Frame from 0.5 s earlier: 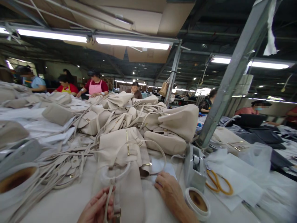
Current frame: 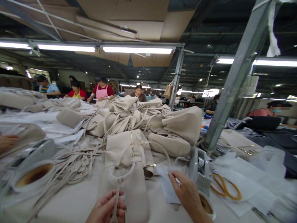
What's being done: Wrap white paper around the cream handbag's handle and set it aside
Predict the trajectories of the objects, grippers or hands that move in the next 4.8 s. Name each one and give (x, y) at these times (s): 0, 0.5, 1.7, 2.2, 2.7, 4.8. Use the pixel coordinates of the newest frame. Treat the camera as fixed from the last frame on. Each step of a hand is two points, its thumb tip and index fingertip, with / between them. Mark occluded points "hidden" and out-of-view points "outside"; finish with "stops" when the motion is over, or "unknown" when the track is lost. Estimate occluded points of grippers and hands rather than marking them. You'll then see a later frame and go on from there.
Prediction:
cream leather strap tag: (116, 206) (117, 214) (114, 206) outside outside outside
white wrapping paper sheet: (170, 185) (169, 187) (123, 212) (138, 211) (123, 216) (132, 217)
left hand: (120, 196)/(122, 193) (124, 200)/(125, 200) (121, 213)/(128, 197) (116, 211)/(118, 209) outside/(108, 222) (131, 202)/(129, 198)
right hand: (168, 173)/(167, 178) (167, 179)/(170, 189) unknown

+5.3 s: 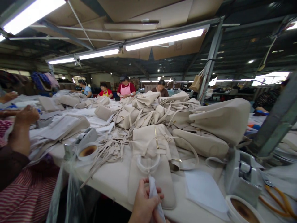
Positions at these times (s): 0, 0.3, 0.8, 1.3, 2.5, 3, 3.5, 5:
white wrapping paper sheet: (155, 199) (150, 200) (148, 200) (150, 201) hidden hidden (150, 191) (149, 202)
piece of clear tape: hidden hidden hidden hidden hidden (246, 168) (230, 189) (148, 184)
left hand: (161, 193)/(151, 183) (150, 176)/(148, 185) (149, 178)/(147, 183) (148, 181)/(150, 184) unknown

